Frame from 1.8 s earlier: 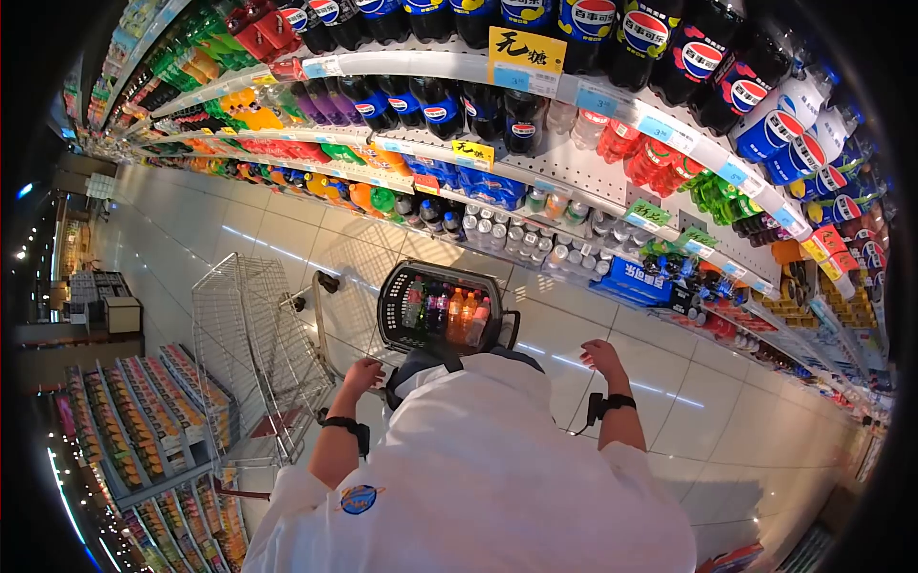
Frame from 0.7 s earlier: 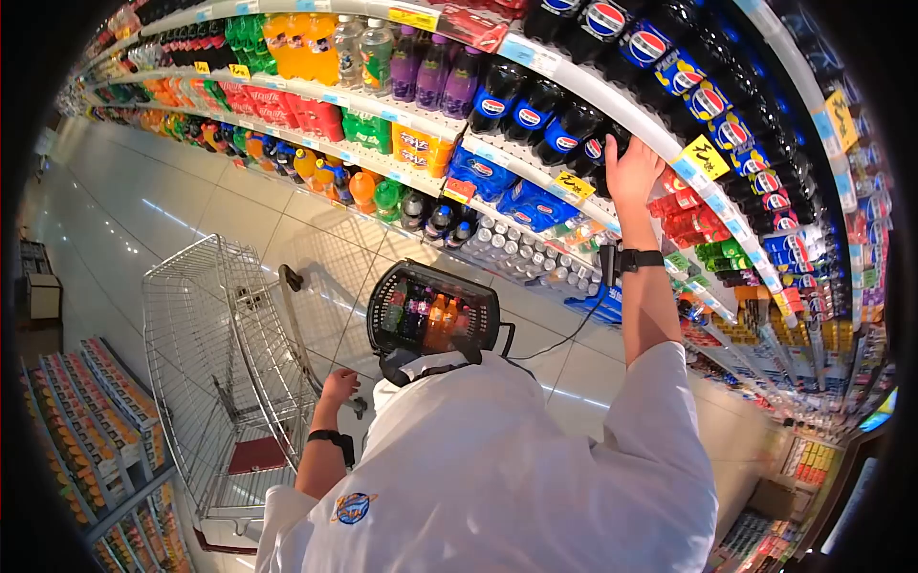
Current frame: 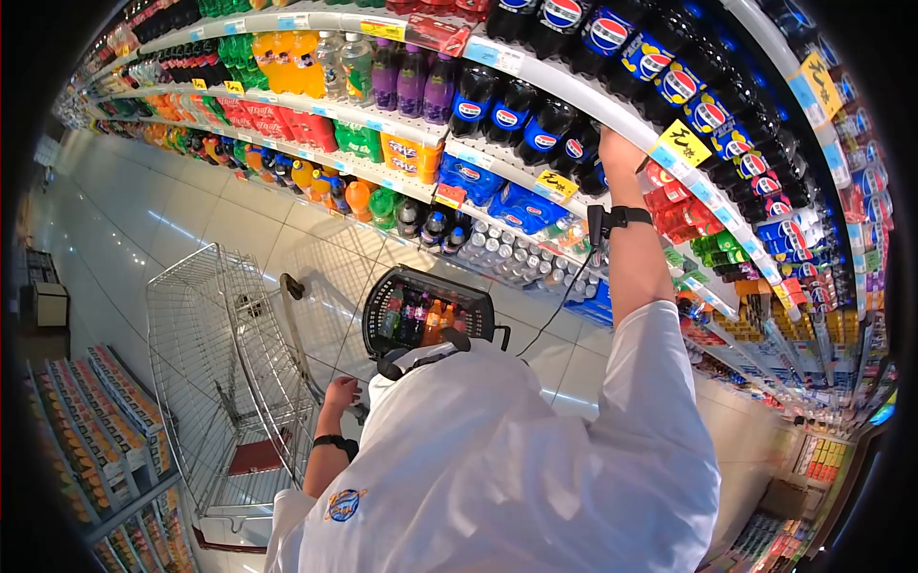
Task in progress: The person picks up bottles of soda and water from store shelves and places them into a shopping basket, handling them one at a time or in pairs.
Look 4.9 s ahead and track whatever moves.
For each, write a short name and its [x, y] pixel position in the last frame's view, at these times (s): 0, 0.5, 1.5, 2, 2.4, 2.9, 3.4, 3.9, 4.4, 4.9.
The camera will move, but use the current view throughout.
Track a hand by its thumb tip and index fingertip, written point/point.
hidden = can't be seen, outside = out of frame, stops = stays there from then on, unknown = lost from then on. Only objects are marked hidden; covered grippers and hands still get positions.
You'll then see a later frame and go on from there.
black-capped Pepsi bottle: [595, 173] [598, 173] [605, 165] [598, 182] [542, 234] [426, 262] [372, 308] [373, 318] [366, 327] [374, 319]
black-capped Pepsi bottle: [575, 146] [575, 146] [575, 146] [575, 146] [575, 146] [575, 146] [575, 146] [578, 141] [590, 154] [608, 171]
left hand: [355, 380]/[356, 381] [359, 383]/[360, 383] [361, 397]/[357, 394] [356, 382]/[355, 380] [420, 329]/[412, 309] [483, 343]/[473, 290] [421, 370]/[394, 323] [406, 375]/[379, 336] [407, 381]/[381, 340] [405, 372]/[380, 335]
right hand: [604, 116]/[616, 107] [605, 121]/[623, 113] [607, 155]/[646, 155] [601, 191]/[631, 181] [564, 267]/[587, 227] [493, 308]/[492, 265] [571, 143]/[604, 138] [567, 137]/[599, 129] [578, 152]/[603, 137] [602, 169]/[620, 155]

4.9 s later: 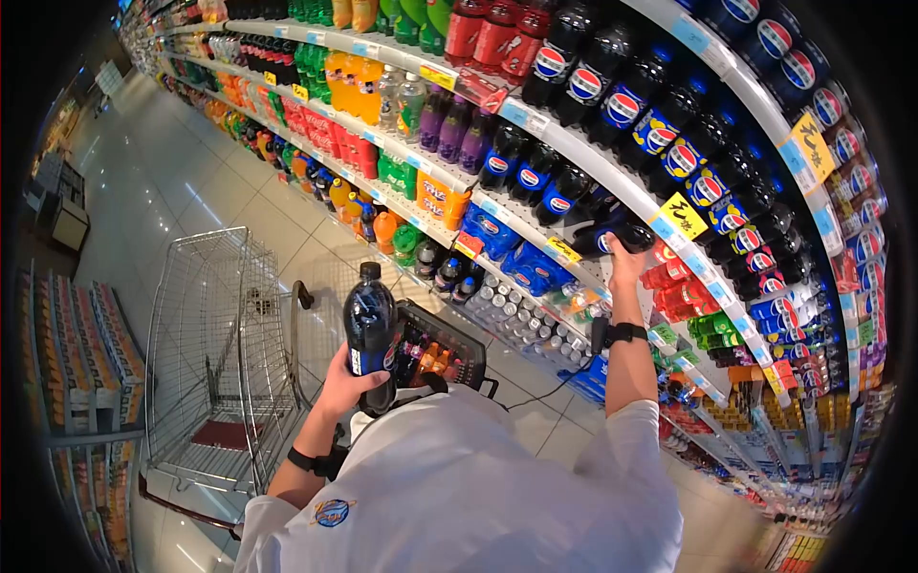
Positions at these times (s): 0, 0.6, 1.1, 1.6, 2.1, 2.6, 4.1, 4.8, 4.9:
black-capped Pepsi bottle: [372, 337] [366, 329] [386, 318] [446, 331] [428, 328] [416, 355] [403, 341] [398, 349] [398, 349]
black-capped Pepsi bottle: [612, 239] [615, 271] [579, 356] [582, 436] [526, 404] [436, 371] [416, 353] stops
left hand: [386, 376]/[373, 339] [379, 367]/[369, 336] [389, 352]/[388, 329] [444, 363]/[448, 337] [432, 355]/[426, 336] [414, 371]/[404, 356] [403, 362]/[396, 349] [374, 363]/[369, 354] [367, 361]/[361, 349]
right hand: [607, 236]/[627, 226] [618, 263]/[630, 260] [603, 342]/[584, 339] [608, 428]/[590, 419] [533, 394]/[524, 395] [431, 366]/[436, 366] [419, 365]/[426, 366] [519, 281]/[530, 271] [538, 246]/[561, 236]

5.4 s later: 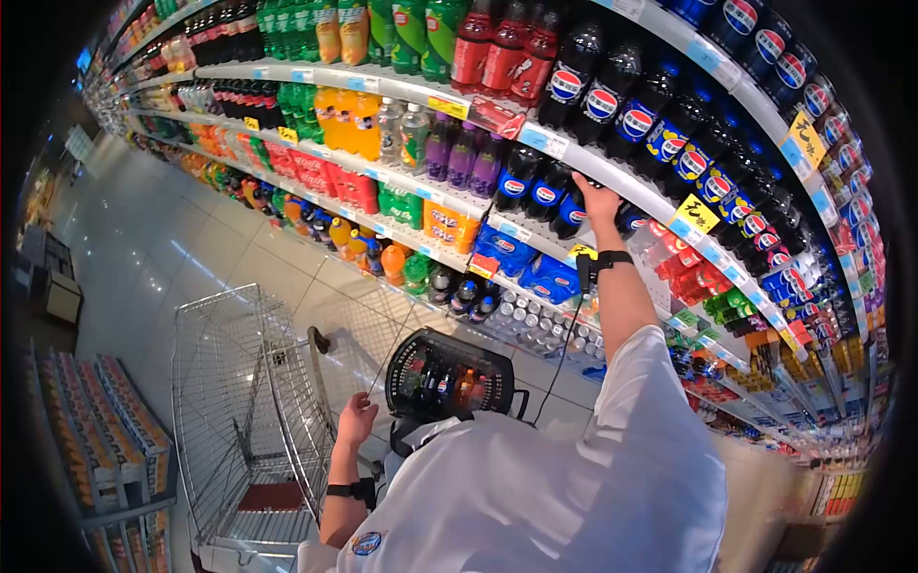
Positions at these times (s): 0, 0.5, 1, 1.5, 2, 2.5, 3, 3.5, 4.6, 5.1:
blue-capped Pepsi bottle: [574, 211] [581, 218] [493, 323] [410, 364] [375, 392] [383, 390] [400, 369] [371, 394] hidden hidden
blue-capped Pepsi bottle: [546, 191] [546, 191] [546, 191] [546, 191] [545, 191] [554, 223] [462, 323] [409, 357] [430, 366] hidden
left hand: [376, 408]/[364, 395] [397, 400]/[386, 387] [494, 370]/[469, 310] [437, 393]/[408, 353] [381, 411]/[375, 377] [390, 406]/[388, 369] [381, 391]/[418, 335] [329, 422]/[371, 360] unknown
right hand: [575, 176]/[595, 168] [577, 217]/[597, 197] [516, 340]/[517, 283] [547, 205]/[570, 195] [533, 186]/[561, 173] [536, 222]/[557, 209] [455, 328]/[444, 304] [393, 359]/[401, 318] [433, 334]/[430, 308] [505, 184]/[549, 173]

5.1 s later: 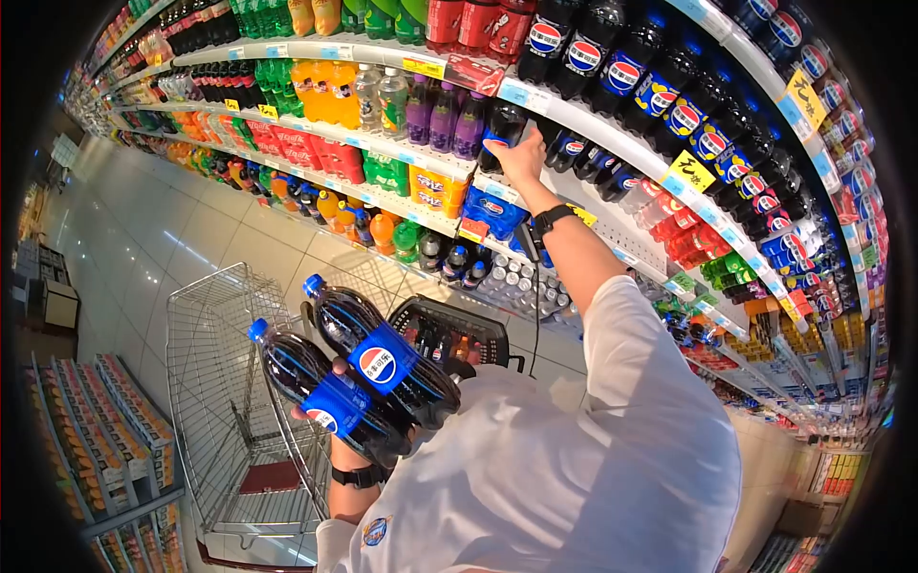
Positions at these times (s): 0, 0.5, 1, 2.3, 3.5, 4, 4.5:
blue-capped Pepsi bottle: hidden hidden hidden hidden [397, 366] [452, 360] [438, 345]
blue-capped Pepsi bottle: hidden hidden hidden hidden [444, 342] [495, 368] [484, 373]
blue-capped Pepsi bottle: [501, 139] [503, 137] [534, 148] [541, 140] stops
right hand: [487, 143]/[533, 131] [485, 136]/[521, 130] [522, 137]/[557, 138] [523, 146]/[542, 161] [447, 344]/[445, 320] [485, 358]/[488, 353] [473, 362]/[479, 361]

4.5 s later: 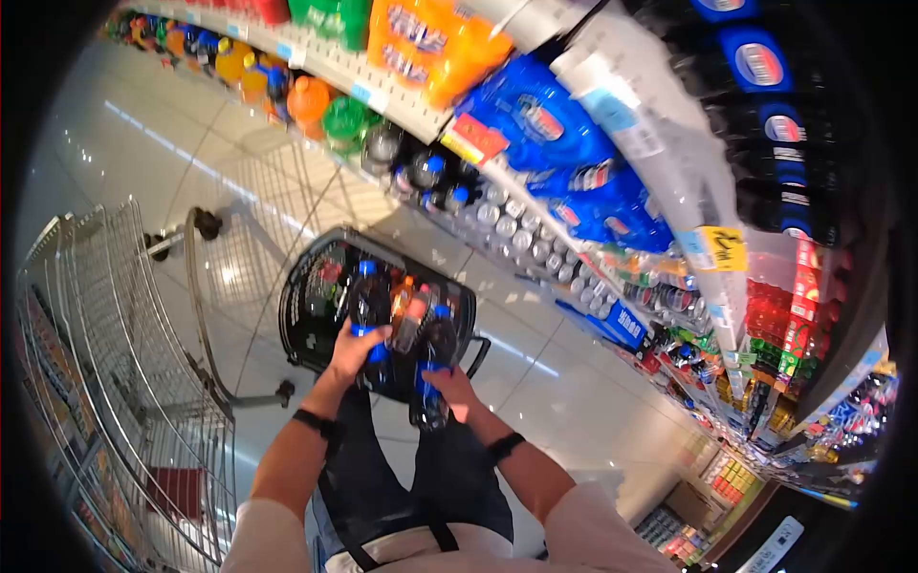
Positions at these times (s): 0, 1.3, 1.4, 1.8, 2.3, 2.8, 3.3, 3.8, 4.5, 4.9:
blue-capped Pepsi bottle: [370, 322] [400, 317] [398, 318] [396, 319] [198, 212] stops
blue-capped Pepsi bottle: [435, 365] [424, 326] [422, 328] [418, 324] [211, 220] stops
black shopping basket: [377, 315] [377, 315] [377, 315] [377, 315] [371, 310] [348, 305] [284, 277] [268, 259] [226, 223] [194, 204]
metal shopping cart: [129, 372] [129, 372] [129, 372] [129, 372] [129, 372] [129, 372] [129, 372] [134, 357] [104, 364] hidden
left hand: [389, 332]/[380, 316] [403, 334]/[380, 309] [400, 337]/[381, 307] [392, 338]/[379, 313] [324, 357]/[324, 382] [303, 352]/[309, 370] [240, 317]/[244, 333] [181, 303]/[189, 314] [145, 292]/[154, 298] [187, 336]/[197, 340]
right hand: [424, 374]/[432, 366] [410, 320]/[424, 320] [412, 320]/[425, 318] [422, 339]/[424, 330] [460, 352]/[482, 341] [444, 347]/[457, 337] [379, 318]/[383, 311] [356, 298]/[364, 283] [317, 269]/[307, 261] [262, 245]/[277, 220]

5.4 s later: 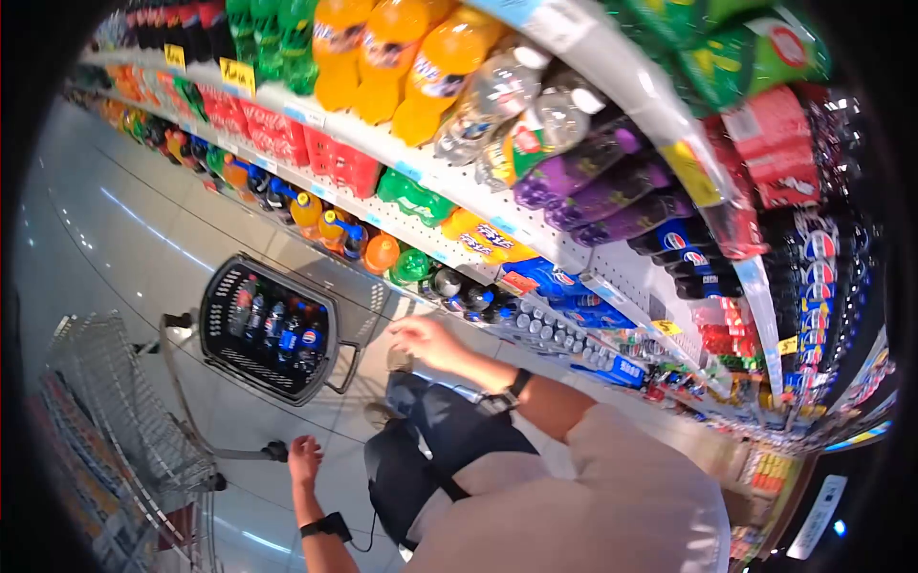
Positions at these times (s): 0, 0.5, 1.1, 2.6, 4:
purple grape soda bottle: [631, 219] [631, 219] [619, 213] [525, 389] [241, 502]
purple grape soda bottle: [607, 195] [607, 195] [593, 197] [578, 374] [338, 501]
left hand: [310, 438]/[309, 438] [297, 428]/[292, 421] [195, 459]/[198, 454] [234, 474]/[220, 434] outside/[316, 483]
right hand: [398, 340]/[389, 330] [661, 225]/[702, 232] [622, 171]/[656, 180] [584, 405]/[596, 402] [241, 515]/[265, 435]

